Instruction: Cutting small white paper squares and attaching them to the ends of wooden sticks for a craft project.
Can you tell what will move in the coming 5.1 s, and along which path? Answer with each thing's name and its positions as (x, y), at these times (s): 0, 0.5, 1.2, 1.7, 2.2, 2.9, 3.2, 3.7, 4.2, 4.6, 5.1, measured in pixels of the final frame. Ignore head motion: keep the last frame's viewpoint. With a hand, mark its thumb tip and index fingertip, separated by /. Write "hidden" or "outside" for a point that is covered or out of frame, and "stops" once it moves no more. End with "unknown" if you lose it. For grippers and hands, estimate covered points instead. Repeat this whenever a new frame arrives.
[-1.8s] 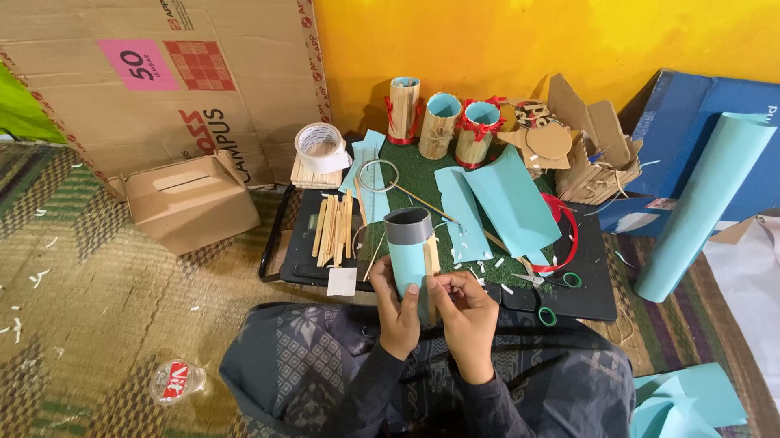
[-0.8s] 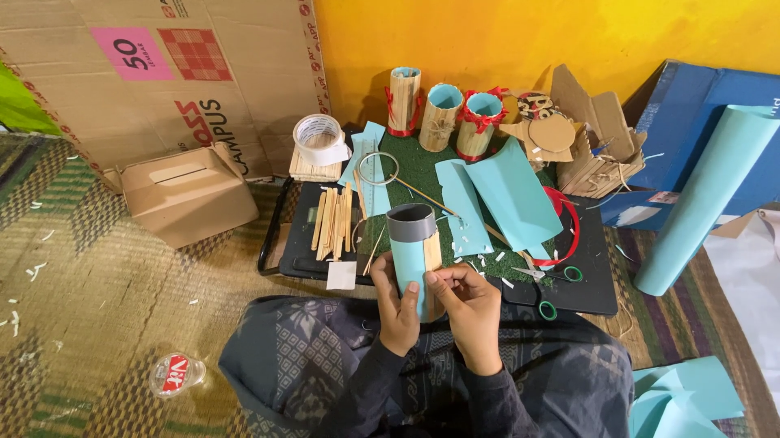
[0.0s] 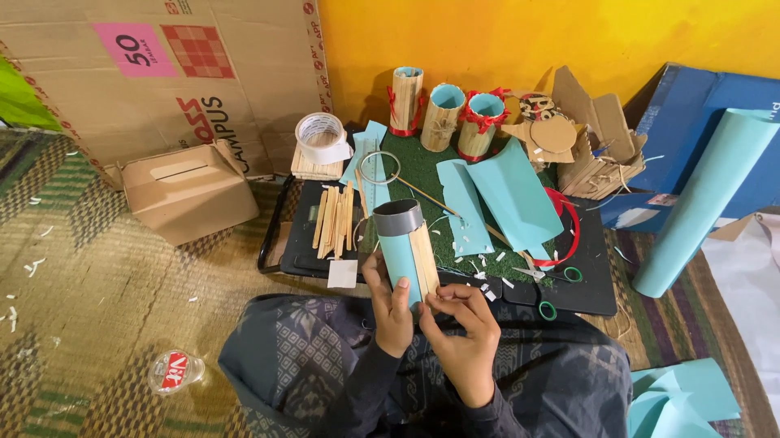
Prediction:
blue paper tube partly covered with sticks: (406, 253) (401, 253) (396, 253) (391, 255) (390, 257) (399, 263) (394, 270) (390, 272) (394, 270) (399, 268) (406, 260)
left hand: (403, 280)/(383, 249) (396, 282)/(379, 248) (402, 279)/(376, 247) (394, 278)/(369, 248) (395, 281)/(372, 248) (402, 288)/(382, 249) (379, 260)/(391, 233) (361, 260)/(388, 236) (386, 266)/(392, 237) (405, 279)/(390, 236) (413, 277)/(402, 247)
right hand: (422, 312)/(429, 300) (418, 313)/(425, 298) (416, 318)/(419, 305) (406, 324)/(420, 298) (408, 322)/(418, 298) (416, 316)/(434, 273) (409, 321)/(428, 280) (405, 323)/(421, 274) (411, 319)/(427, 280) (406, 321)/(431, 275) (403, 311)/(433, 271)

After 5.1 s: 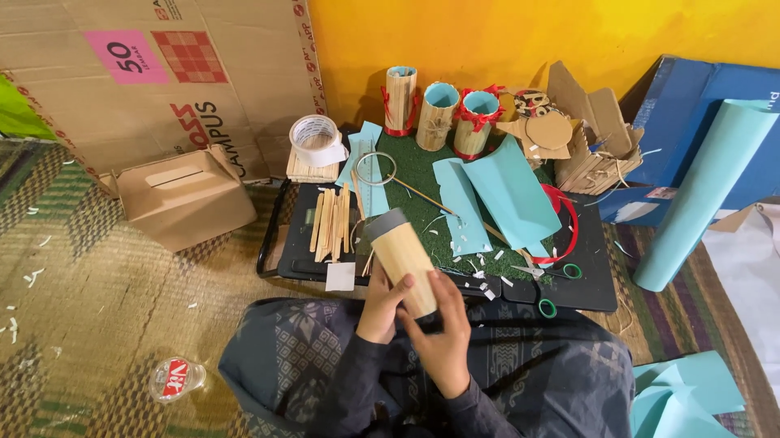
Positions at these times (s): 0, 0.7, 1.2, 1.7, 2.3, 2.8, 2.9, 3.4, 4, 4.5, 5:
blue paper tube partly covered with sticks: (403, 263) (405, 260) (427, 250) (425, 247) (395, 267) (420, 258) (436, 239) (426, 221) (419, 223) stops
left hand: (411, 279)/(400, 249) (399, 273)/(387, 238) (430, 284)/(408, 250) (428, 288)/(400, 248) (393, 269)/(394, 255) (383, 263)/(397, 242) (390, 265)/(388, 243) (420, 285)/(409, 246) (412, 268)/(408, 246) (394, 260)/(369, 244) (342, 247)/(332, 244)
right hand: (402, 315)/(430, 273) (427, 306)/(428, 284) (440, 296)/(446, 279) (436, 300)/(442, 271) (413, 324)/(418, 287) (429, 300)/(441, 273) (437, 280)/(457, 259) (429, 269)/(439, 238) (436, 273)/(447, 251) (439, 272)/(443, 256) (441, 277)/(441, 261)

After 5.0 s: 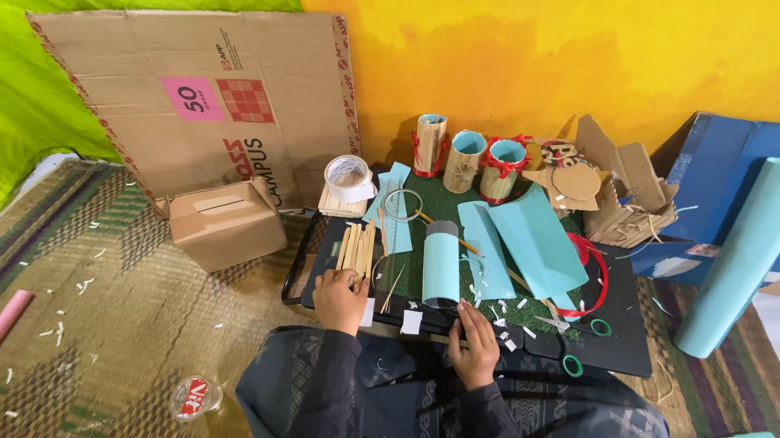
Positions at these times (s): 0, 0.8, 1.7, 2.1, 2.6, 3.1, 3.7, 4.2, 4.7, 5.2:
left hand: (364, 282)/(354, 278) (353, 285)/(351, 280) (327, 292)/(321, 283) (344, 277)/(337, 277) (324, 288)/(321, 285) (295, 303)/(293, 298) (329, 284)/(325, 283) (334, 278)/(329, 279) (331, 277)/(326, 277) (318, 279)/(315, 278)
right hand: (459, 322)/(460, 306) (463, 325)/(461, 310) (458, 328)/(454, 315) (457, 328)/(453, 316) stops

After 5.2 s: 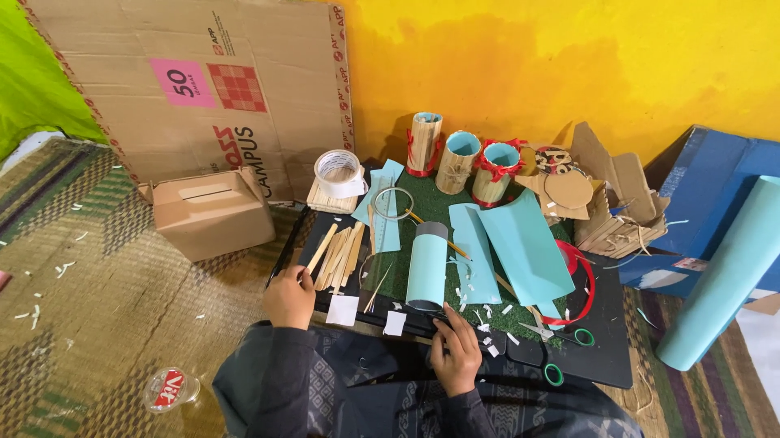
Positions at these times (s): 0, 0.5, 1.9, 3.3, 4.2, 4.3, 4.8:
green-handled scissors: (555, 344) (555, 344) (555, 344) (555, 344) (567, 356) (566, 359) (554, 357)
flat wooden craft stick: hidden hidden (375, 272) (460, 329) stops
flat wooden craft stick: (321, 249) (297, 283) (372, 281) (381, 273) stops
left hand: (304, 275)/(301, 274) (271, 312)/(274, 310) (351, 293)/(346, 282) (431, 327)/(428, 320) (398, 337)/(404, 338) stops
right hand: (440, 333)/(436, 324) (440, 333)/(437, 324) (441, 337)/(438, 328) (504, 332)/(515, 322) (576, 385)/(593, 364) (573, 385)/(591, 373) (579, 380)/(573, 356)

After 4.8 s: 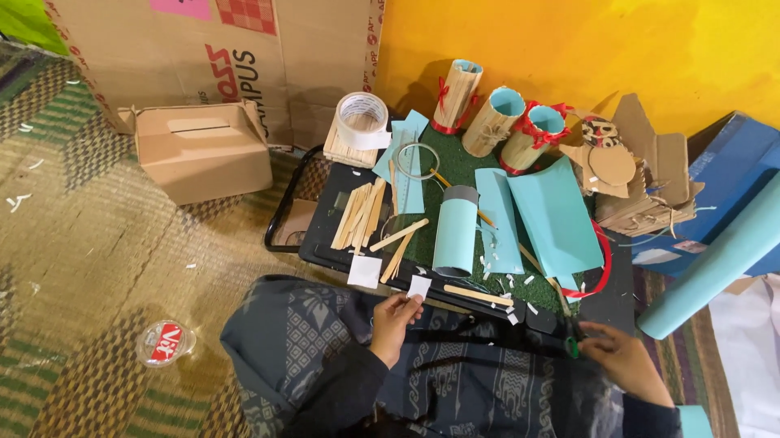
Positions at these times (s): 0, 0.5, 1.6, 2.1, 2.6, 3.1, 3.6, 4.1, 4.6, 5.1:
green-handled scissors: (570, 328) (483, 334) (453, 303) (455, 307) (449, 300) (455, 327) (424, 336) (423, 339) (446, 294) (447, 285)
right hand: (587, 350)/(581, 327) (505, 345)/(485, 330) (469, 309)/(456, 305) (474, 314)/(455, 306) (465, 310)/(452, 312) (471, 350)/(463, 329) (422, 360)/(427, 333) (418, 361)/(426, 335) (430, 314)/(449, 298) (431, 306)/(453, 293)

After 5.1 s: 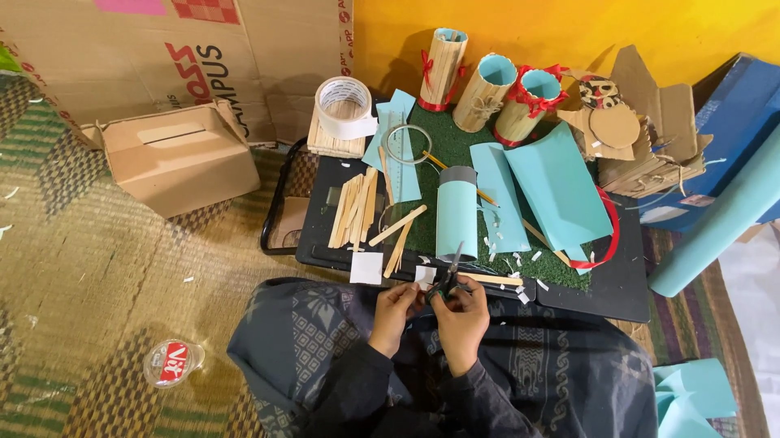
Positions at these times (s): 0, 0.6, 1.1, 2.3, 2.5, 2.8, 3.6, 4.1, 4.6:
green-handled scissors: (450, 275) (449, 275) (427, 329) (427, 326) (427, 327) (429, 323) (436, 330) (459, 345) (456, 344)
left hand: (414, 288)/(423, 293) (416, 289)/(424, 293) (421, 288)/(429, 294) (423, 288)/(429, 293) (422, 287)/(429, 295) (423, 287)/(429, 291) (420, 286)/(426, 289) (419, 289)/(427, 293) (426, 302)/(429, 308)
right hand: (435, 296)/(456, 281) (435, 296)/(452, 282) (413, 352)/(428, 333) (412, 343)/(426, 333) (411, 344)/(424, 333) (415, 343)/(426, 333) (440, 343)/(429, 333) (449, 366)/(468, 345) (460, 364)/(471, 337)

